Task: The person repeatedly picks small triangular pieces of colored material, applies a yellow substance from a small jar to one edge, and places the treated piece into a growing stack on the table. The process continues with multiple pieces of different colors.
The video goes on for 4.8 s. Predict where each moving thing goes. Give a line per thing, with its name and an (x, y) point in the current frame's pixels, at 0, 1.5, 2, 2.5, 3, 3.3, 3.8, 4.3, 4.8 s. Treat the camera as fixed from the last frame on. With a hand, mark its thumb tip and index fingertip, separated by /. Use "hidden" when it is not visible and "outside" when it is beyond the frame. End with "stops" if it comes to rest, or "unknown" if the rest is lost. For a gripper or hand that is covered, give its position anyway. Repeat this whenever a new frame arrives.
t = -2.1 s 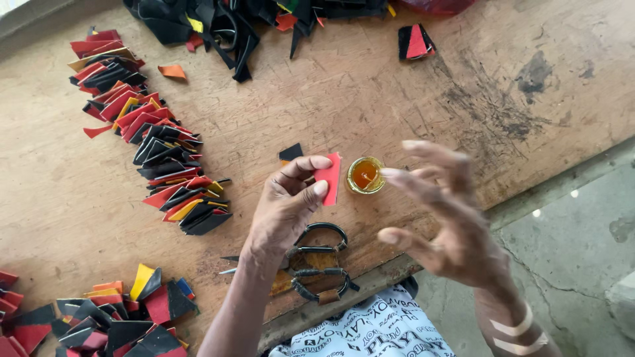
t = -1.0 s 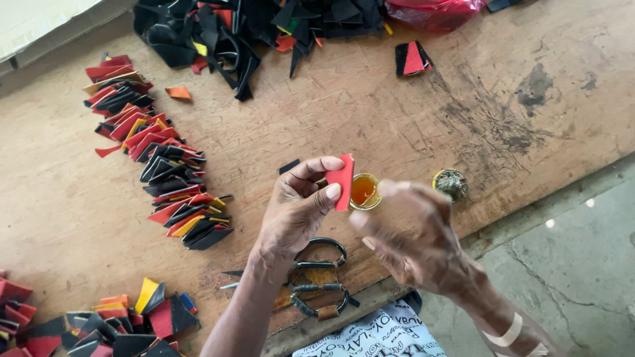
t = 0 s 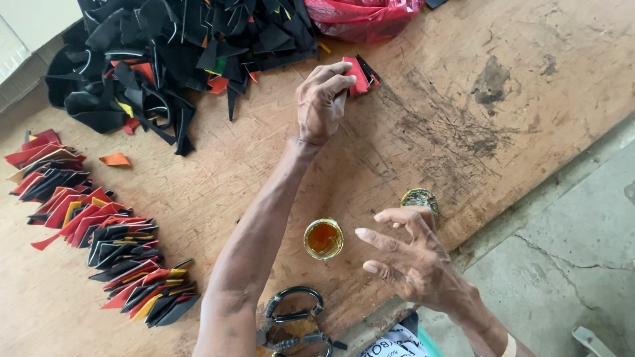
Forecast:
black and orange leather piece: hidden (254, 232) (271, 263) (280, 281) (277, 255) (291, 262) (273, 264) stops
left hand: (347, 87)/(353, 79) (249, 231)/(234, 216) (264, 263)/(264, 249) (274, 280)/(277, 262) (282, 279)/(266, 236) (296, 285)/(278, 248) (279, 269)/(266, 256) (273, 270)/(264, 260) (275, 269)/(264, 261)
right hand: (366, 271)/(361, 235) (331, 275)/(323, 242) (329, 313)/(316, 271) (313, 347)/(285, 318) (315, 319)/(330, 258) (308, 277)/(335, 210) (313, 279)/(306, 248) (307, 277)/(293, 250) (306, 265)/(300, 228)

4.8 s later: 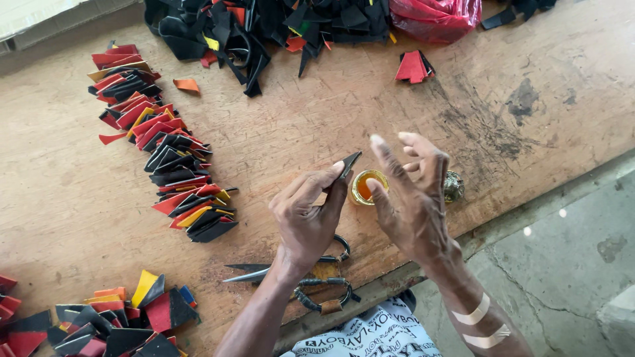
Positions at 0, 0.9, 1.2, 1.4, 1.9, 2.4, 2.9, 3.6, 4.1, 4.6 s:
black and orange leather piece: (348, 164) (344, 155) (335, 150) (329, 139) (338, 123) (401, 68) stops
left hand: (343, 177)/(340, 164) (335, 173)/(333, 161) (333, 160)/(323, 139) (329, 155)/(317, 126) (335, 121)/(332, 104) (399, 80)/(406, 73) (406, 79)/(412, 71) (330, 153)/(341, 141) (207, 249)/(196, 235) (208, 254)/(204, 248)
right hand: (364, 187)/(373, 145) (356, 189)/(355, 154) (401, 169)/(417, 134) (420, 173)/(440, 138) (436, 184)/(455, 151) (440, 187)/(452, 161) (445, 183)/(455, 159) (409, 194)/(423, 168) (345, 235)/(349, 199) (342, 231)/(344, 196)

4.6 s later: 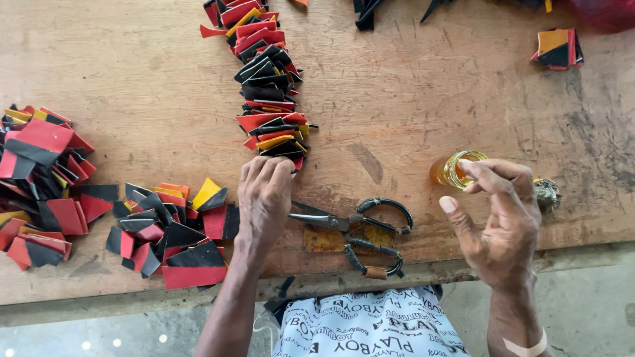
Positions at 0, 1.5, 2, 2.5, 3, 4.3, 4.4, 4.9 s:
black leather piece: (290, 162) (379, 146) (383, 147) (410, 175) (418, 174) (539, 55) (539, 51) (540, 50)
red and black leather piece: hidden (373, 132) (387, 136) (404, 140) stops
left hand: (290, 175)/(292, 167) (379, 163)/(386, 133) (383, 160)/(387, 137) (412, 174)/(420, 155) (424, 176)/(434, 155) (552, 69)/(570, 59) (556, 64)/(573, 55) (555, 59)/(575, 49)
right hand: (443, 200)/(465, 165) (473, 218)/(484, 189) (537, 224)/(573, 195) (446, 246)/(495, 184) (433, 244)/(463, 189) (528, 219)/(570, 189) (531, 219)/(572, 188) (538, 211)/(581, 178)

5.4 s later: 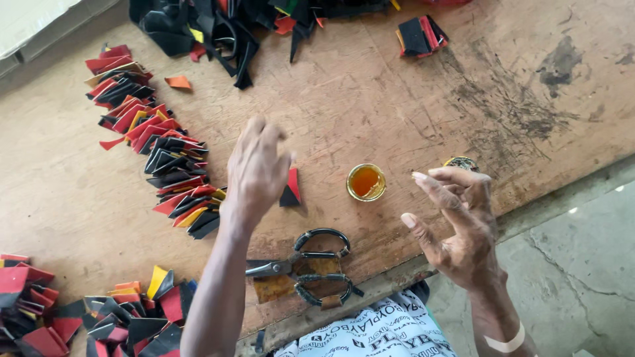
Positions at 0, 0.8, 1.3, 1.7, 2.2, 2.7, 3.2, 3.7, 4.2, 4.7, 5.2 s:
red and black leather piece: (291, 188) (313, 217) (314, 211) (321, 236) (358, 90) (410, 23) (412, 29) (402, 44) stops
dark gray leather piece: hidden hidden hidden hidden hidden hidden hidden hidden (190, 246) (200, 245) (225, 245)
left hand: (292, 153)/(284, 139) (309, 216)/(315, 196) (308, 212)/(313, 190) (317, 231)/(319, 204) (355, 103)/(359, 93) (408, 44)/(411, 25) (395, 52)/(412, 34) (275, 163)/(287, 157) (186, 254)/(167, 245) (191, 257)/(185, 245) (229, 254)/(216, 234)
right hand: (402, 217)/(417, 179) (345, 252)/(341, 207) (336, 249)/(323, 227) (357, 207)/(348, 181) (398, 202)/(410, 176) (391, 190)/(402, 159) (392, 192)/(404, 161) (388, 218)/(408, 191) (305, 258)/(309, 223) (305, 252)/(308, 221) (336, 247)/(341, 203)

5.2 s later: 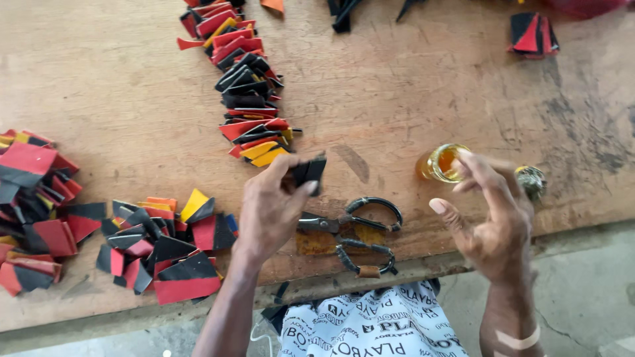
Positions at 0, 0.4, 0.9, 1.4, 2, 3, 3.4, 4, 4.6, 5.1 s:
dark gray leather piece: (311, 175) (372, 156) (371, 160) (402, 167) (414, 177) (424, 172) (445, 120) (532, 32) (524, 39) (524, 39)
black and orange-red leather piece: (300, 173) (325, 163) (360, 149) (399, 135) (399, 135) (399, 135) (399, 135) (399, 135) (399, 135) (407, 152)
left hand: (313, 183)/(306, 161) (370, 172)/(370, 128) (368, 168)/(373, 140) (398, 166)/(403, 146) (414, 173)/(424, 145) (425, 170)/(436, 139) (442, 130)/(452, 116) (528, 49)/(539, 38) (507, 49)/(535, 36) (371, 164)/(358, 137)
right hand: (433, 202)/(459, 158) (455, 210)/(464, 171) (462, 208)/(473, 178) (460, 231)/(497, 171) (422, 241)/(449, 170) (431, 195)/(463, 160) (503, 188)/(572, 148) (477, 187)/(518, 153) (479, 182)/(517, 148) (470, 214)/(508, 176)

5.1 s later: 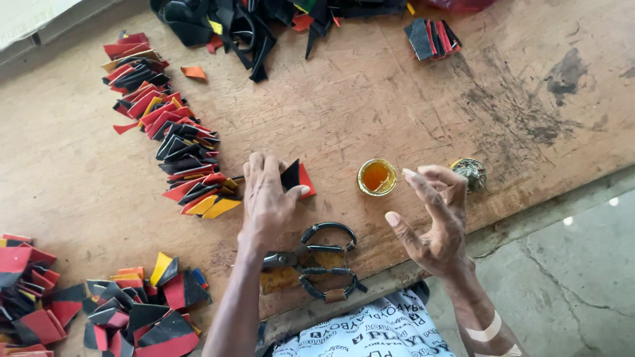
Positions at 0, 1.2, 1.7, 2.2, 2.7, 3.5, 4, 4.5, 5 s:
black and orange-red leather piece: (298, 179) (315, 206) (330, 213) (327, 185) (383, 86) (411, 41) (418, 41) stops
left hand: (305, 185)/(284, 165) (321, 205)/(321, 186) (329, 217)/(332, 193) (326, 194)/(324, 172) (375, 98)/(374, 92) (407, 53)/(416, 43) (374, 105)/(407, 84) (193, 219)/(177, 201) (209, 225)/(199, 214)
right hand: (391, 214)/(410, 174) (342, 259)/(338, 225) (365, 204)/(355, 188) (353, 233)/(334, 226) (401, 196)/(406, 176) (401, 180)/(411, 154) (417, 185)/(433, 160) (349, 233)/(359, 204) (340, 233)/(347, 205)

